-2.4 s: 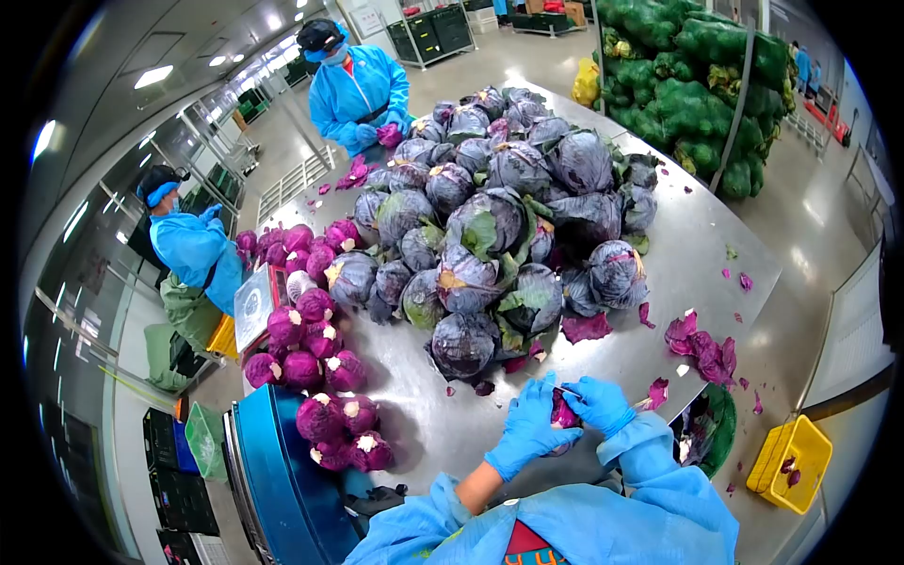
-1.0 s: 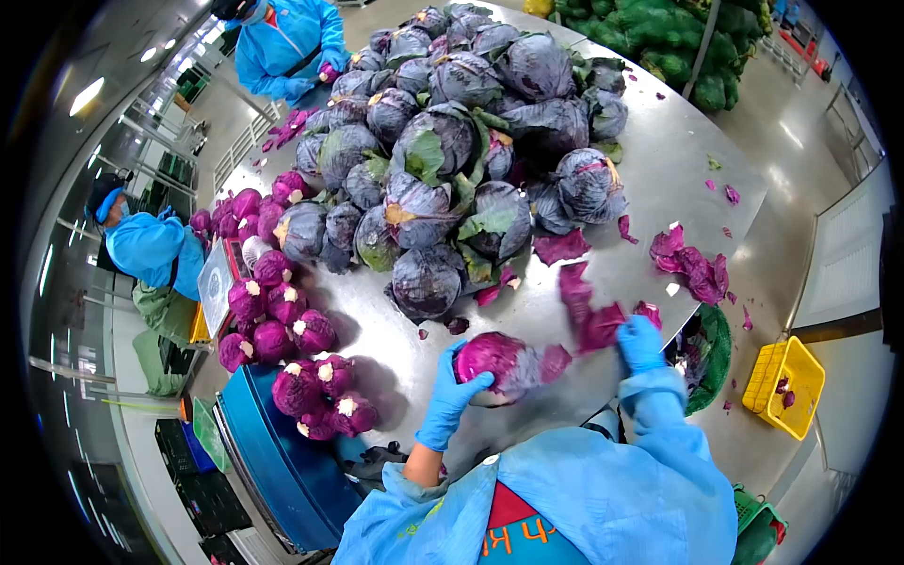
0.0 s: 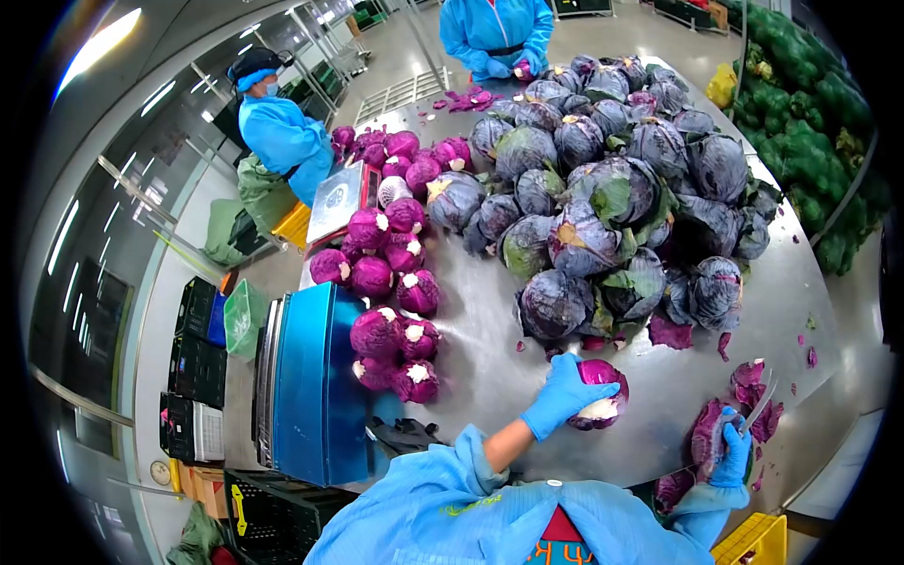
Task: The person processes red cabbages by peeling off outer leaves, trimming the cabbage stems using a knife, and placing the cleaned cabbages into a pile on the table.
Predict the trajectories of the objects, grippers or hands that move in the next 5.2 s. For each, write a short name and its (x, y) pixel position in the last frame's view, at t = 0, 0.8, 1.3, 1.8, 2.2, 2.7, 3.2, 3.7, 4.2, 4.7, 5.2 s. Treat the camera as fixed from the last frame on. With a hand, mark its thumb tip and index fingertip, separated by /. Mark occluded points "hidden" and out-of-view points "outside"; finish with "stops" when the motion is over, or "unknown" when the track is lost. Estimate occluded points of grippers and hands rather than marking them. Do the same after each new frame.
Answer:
red cabbage: (596, 394) (611, 380) (617, 399) (623, 400) (631, 402) (642, 410) (600, 409) (608, 405) (613, 401) (576, 415) (579, 419)
paring knife: (751, 414) (648, 372) (633, 410) (638, 401) (639, 392) (654, 371) (655, 385) (657, 401) (634, 397) (615, 393) (612, 398)
bunch of outer cabbage leaves: (709, 435) (713, 457) (713, 457) (713, 457) (713, 457) (713, 457) (713, 457) hidden hidden hidden hidden
left hand: (615, 390)/(579, 357) (619, 406)/(588, 353) (621, 428)/(598, 361) (631, 430)/(610, 363) (641, 431)/(623, 369) (646, 440)/(639, 377) (603, 444)/(582, 386) (610, 437)/(593, 374) (613, 431)/(597, 369) (555, 451)/(551, 388) (586, 435)/(561, 386)
right hand: (727, 422)/(728, 406) (639, 382)/(632, 383) (632, 423)/(635, 431) (639, 409)/(640, 420) (643, 402)/(643, 419) (649, 394)/(652, 392) (685, 423)/(688, 426) (647, 432)/(656, 417) (643, 403)/(653, 399) (614, 407)/(620, 403) (606, 416)/(612, 409)

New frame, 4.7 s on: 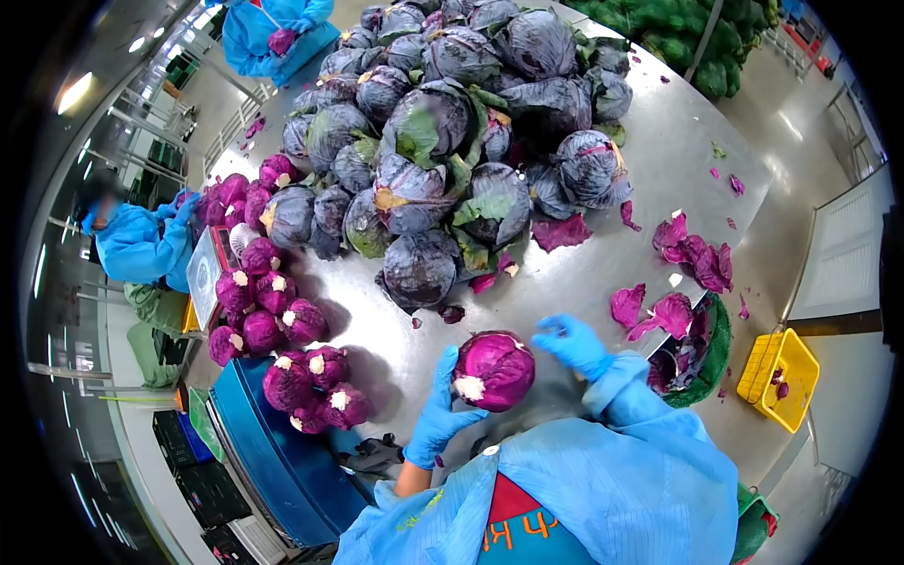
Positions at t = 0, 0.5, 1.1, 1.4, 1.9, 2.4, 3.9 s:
red cabbage: (494, 370) (502, 371) (512, 372) (499, 372) (487, 370) (500, 363) (536, 354)
paring knife: (528, 323) (527, 332) (521, 331) (522, 330) (555, 319) (617, 343) (555, 344)
left hand: (491, 417)/(456, 355) (517, 384)/(465, 348) (526, 402)/(475, 326) (522, 389)/(451, 356) (489, 375)/(469, 346) (518, 375)/(463, 341) (564, 377)/(503, 328)
right hand: (533, 340)/(542, 328) (529, 353)/(534, 342) (523, 358)/(517, 326) (516, 359)/(519, 343) (551, 345)/(556, 347) (617, 314)/(617, 298) (559, 353)/(562, 364)

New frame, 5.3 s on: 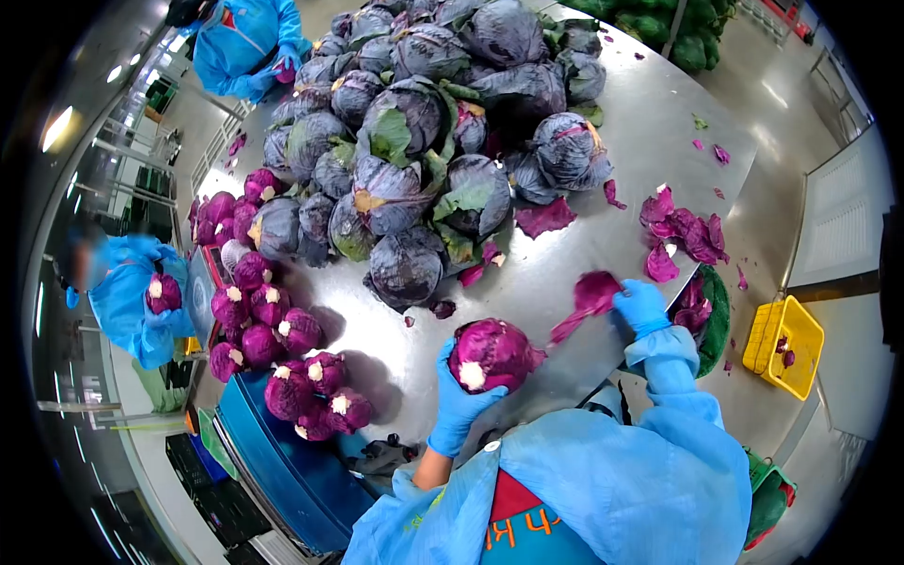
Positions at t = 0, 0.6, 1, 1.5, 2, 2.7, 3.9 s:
red cabbage: (490, 356) (487, 361) (489, 356) (499, 354) (490, 370) (486, 361) (526, 345)
paring knife: hidden (505, 325) (513, 344) (655, 261) (515, 318) (704, 290) (532, 334)
large purple cabbage leaf: (593, 295) (621, 274) (621, 274) (633, 280) (634, 279) (662, 321) (655, 318)
left hand: (509, 391)/(456, 342) (493, 399)/(462, 328) (490, 398)/(468, 322) (509, 394)/(471, 326) (495, 384)/(449, 359) (499, 361)/(450, 341) (554, 368)/(494, 318)
right hand: (615, 296)/(619, 281) (528, 354)/(510, 334) (534, 363)/(533, 346) (644, 290)/(647, 268) (506, 348)/(506, 343) (686, 306)/(695, 295) (545, 345)/(561, 352)

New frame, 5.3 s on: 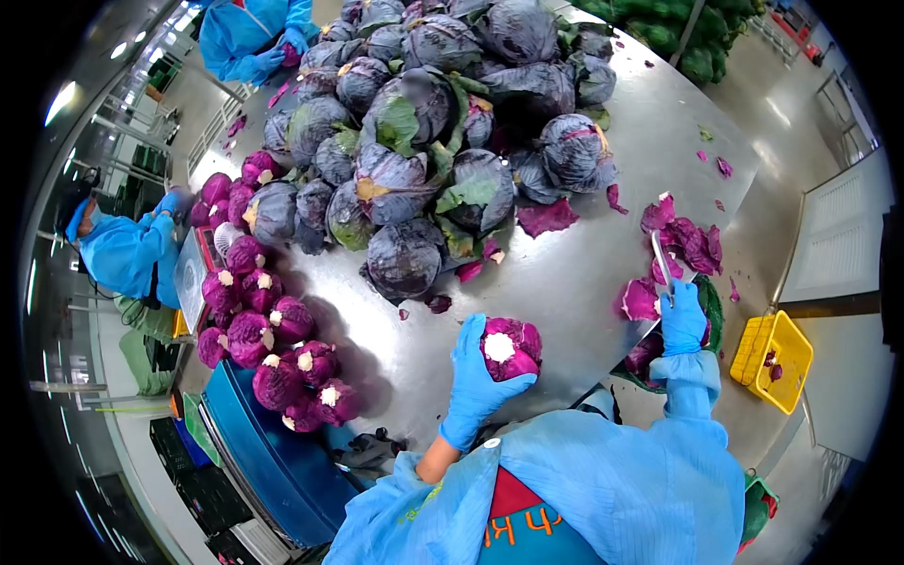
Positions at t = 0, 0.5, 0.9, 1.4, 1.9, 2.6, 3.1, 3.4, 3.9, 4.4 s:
red cabbage: (508, 350) (519, 359) (519, 358) (493, 350) (498, 355) (486, 353) (470, 351) (489, 355) (489, 352) (464, 336)
paring knife: (664, 271) (529, 326) (540, 342) (581, 317) (541, 324) (529, 325) (544, 291) (548, 288) (530, 333) (617, 281)
left hand: (533, 378)/(481, 322) (535, 389)/(510, 327) (536, 386)/(504, 319) (512, 371)/(456, 324) (520, 378)/(459, 338) (502, 393)/(459, 338) (490, 387)/(434, 326) (502, 392)/(457, 319) (504, 369)/(450, 329) (452, 335)/(452, 319)
right hand: (655, 296)/(662, 284) (547, 363)/(544, 339) (556, 366)/(561, 347) (572, 333)/(591, 307) (542, 345)/(551, 341) (509, 339)/(508, 329) (552, 306)/(557, 301) (536, 307)/(537, 274) (526, 350)/(533, 338) (605, 288)/(607, 273)

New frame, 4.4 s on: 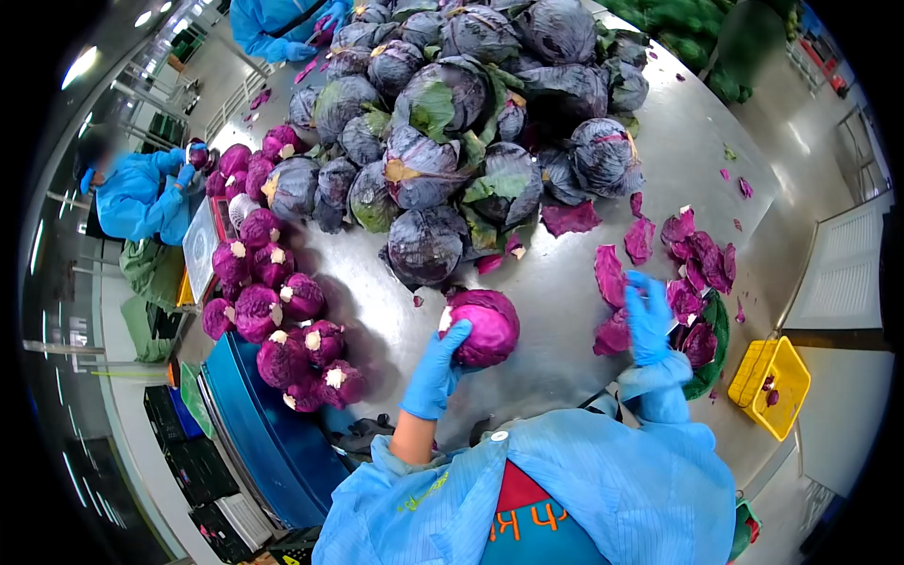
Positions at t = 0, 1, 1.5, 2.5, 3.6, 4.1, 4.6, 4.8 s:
red cabbage: (480, 328) (533, 336) (536, 335) (535, 342) (517, 337) (508, 344) stops
paring knife: (636, 288) (553, 336) (550, 328) (566, 290) (605, 316) (530, 336) (516, 336) (518, 326)
left hand: (470, 326)/(469, 310) (552, 366)/(500, 302) (556, 361)/(506, 301) (550, 377)/(507, 310) (534, 364)/(491, 306) (511, 383)/(475, 308) stops
right hand: (623, 294)/(626, 279) (566, 356)/(574, 362) (562, 341)/(571, 348) (567, 314)/(575, 302) (589, 323)/(598, 322) (545, 345)/(555, 341) (532, 338)/(546, 339) (528, 328)/(541, 334)

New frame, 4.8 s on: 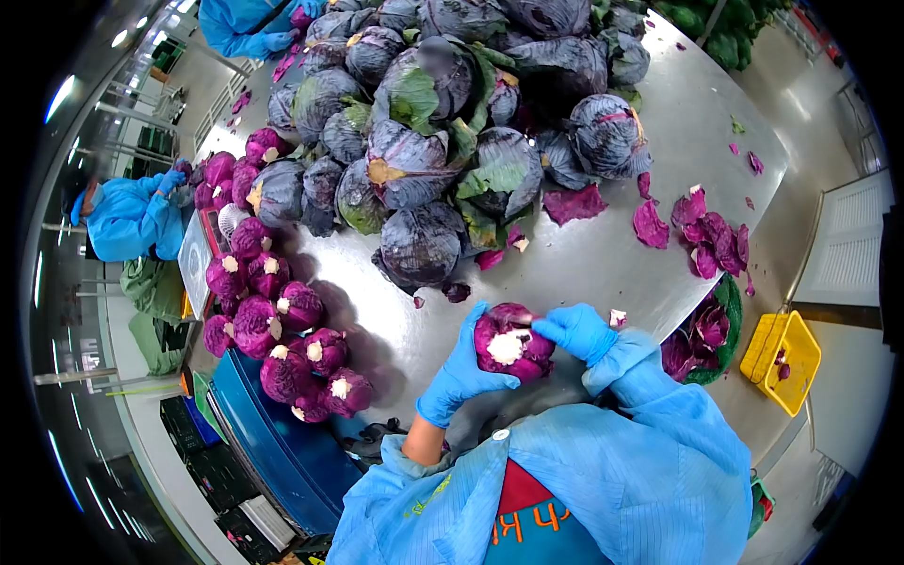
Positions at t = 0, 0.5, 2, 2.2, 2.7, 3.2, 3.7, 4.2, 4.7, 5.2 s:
red cabbage: (511, 343) (520, 352) (511, 365) (517, 362) (530, 363) (521, 349) (544, 356) (548, 356) (522, 348) (524, 346)
paring knife: (524, 326) (558, 299) hidden (549, 339) (542, 345) (601, 331) (573, 332) (572, 347) (617, 317) (564, 329)
left hand: (519, 385)/(485, 308) (528, 394)/(482, 316) (519, 409)/(481, 333) (525, 401)/(488, 329) (537, 398)/(511, 326) (535, 385)/(486, 319) (562, 392)/(528, 326) (565, 391)/(533, 323) (537, 370)/(495, 318) (538, 368)/(492, 319)
right hand: (534, 328)/(549, 333) (544, 318)/(552, 307) (555, 334)/(553, 312) (541, 384)/(541, 349) (555, 392)/(559, 352) (578, 368)/(586, 350) (565, 373)/(572, 351) (574, 382)/(585, 371) (609, 360)/(614, 336) (549, 358)/(546, 327)

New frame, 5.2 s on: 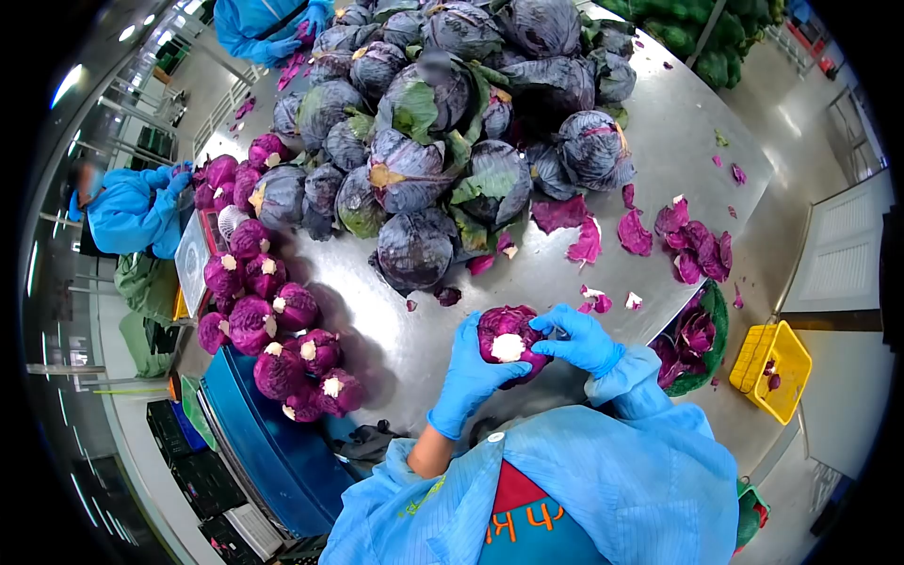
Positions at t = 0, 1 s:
red cabbage: (511, 343) (482, 361)
left hand: (525, 364)/(482, 318) (477, 394)/(455, 339)
right hand: (536, 354)/(532, 325) (583, 302)/(593, 297)

